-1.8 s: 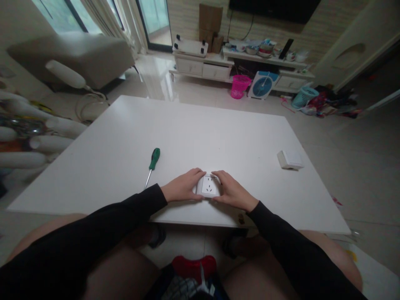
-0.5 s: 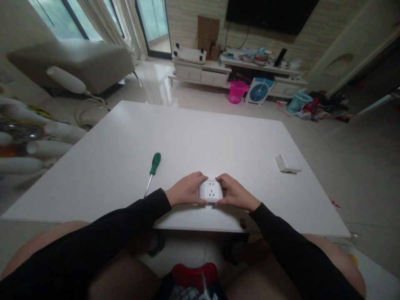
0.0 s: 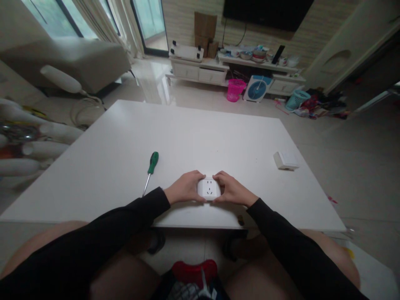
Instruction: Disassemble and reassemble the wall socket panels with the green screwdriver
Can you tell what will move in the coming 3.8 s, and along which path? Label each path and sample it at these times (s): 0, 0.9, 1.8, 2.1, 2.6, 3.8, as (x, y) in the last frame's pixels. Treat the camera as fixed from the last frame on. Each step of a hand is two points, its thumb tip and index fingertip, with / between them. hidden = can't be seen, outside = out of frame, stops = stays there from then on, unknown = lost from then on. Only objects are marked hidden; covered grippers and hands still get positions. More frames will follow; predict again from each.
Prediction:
left hand: (206, 203)/(207, 181) (187, 198)/(193, 188) (183, 198)/(189, 195) (184, 199)/(190, 195) stops
right hand: (213, 204)/(210, 182) (214, 199)/(212, 177) (194, 199)/(202, 184) (199, 191)/(203, 184) (211, 193)/(218, 177) unknown

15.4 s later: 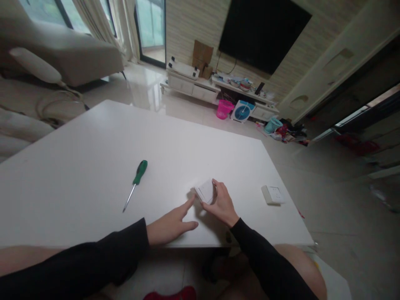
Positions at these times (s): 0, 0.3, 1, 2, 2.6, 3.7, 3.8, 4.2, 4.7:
white wall switch box: (206, 192) (204, 195) (193, 193) stops
green screwdriver: (137, 180) (137, 180) (137, 180) (137, 180) (137, 180) (151, 173) (157, 172) (199, 203) (228, 185)
white square switch cover frame: hidden hidden (194, 191) (194, 192) (217, 177) (216, 188) stops
left hand: (197, 224)/(197, 194) (200, 223)/(199, 193) (189, 201)/(194, 186) (186, 197)/(190, 189) (186, 196)/(189, 188) (153, 177)/(148, 177) (163, 175)/(157, 177) (203, 208)/(199, 212) (185, 213)/(196, 195)
right hand: (202, 203)/(210, 180) (199, 209)/(210, 183) (197, 212)/(202, 187) (201, 208)/(203, 187) (224, 186)/(223, 182) (220, 196)/(217, 195) (217, 196)/(215, 193) (200, 205)/(195, 200) (235, 177)/(233, 180)

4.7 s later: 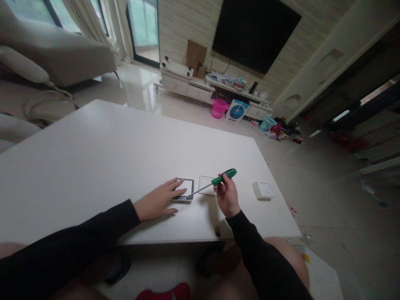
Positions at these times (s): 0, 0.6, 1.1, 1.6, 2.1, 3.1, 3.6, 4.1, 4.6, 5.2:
green screwdriver: (216, 181) (216, 181) (211, 182) (213, 180) (213, 184) (212, 185) (212, 183) (212, 184) (208, 187) (218, 185)
small white switch rocker: (188, 187) (187, 192) (185, 193) (185, 192) (185, 192) (185, 191) (186, 192) (186, 191) (199, 157) (199, 157)
left hand: (175, 210)/(187, 192) (176, 206)/(186, 191) (175, 205)/(186, 189) (183, 203)/(184, 189) stops
right hand: (223, 173)/(222, 177) (222, 176)/(224, 178) (215, 177)/(218, 180) (214, 175)/(217, 178) (218, 177)/(218, 182) (217, 177)/(217, 183) (216, 176)/(218, 181) (217, 175)/(218, 180) (212, 178)/(212, 186) (224, 177)/(225, 181)

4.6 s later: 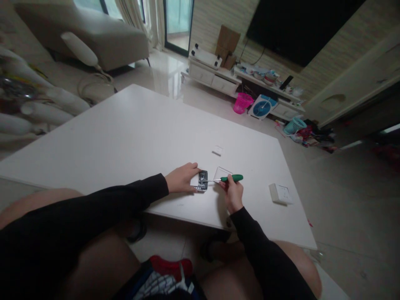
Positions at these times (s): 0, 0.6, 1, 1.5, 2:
green screwdriver: (224, 179) (235, 178) (247, 178) (230, 147) (223, 143)
left hand: (199, 191)/(202, 177) (199, 191)/(200, 176) (197, 192)/(200, 176) (193, 191)/(201, 175) (189, 169)/(191, 167)
right hand: (229, 172)/(227, 179) (242, 172)/(242, 177) (248, 168)/(250, 171) (225, 148)/(228, 147) (217, 146)/(221, 145)

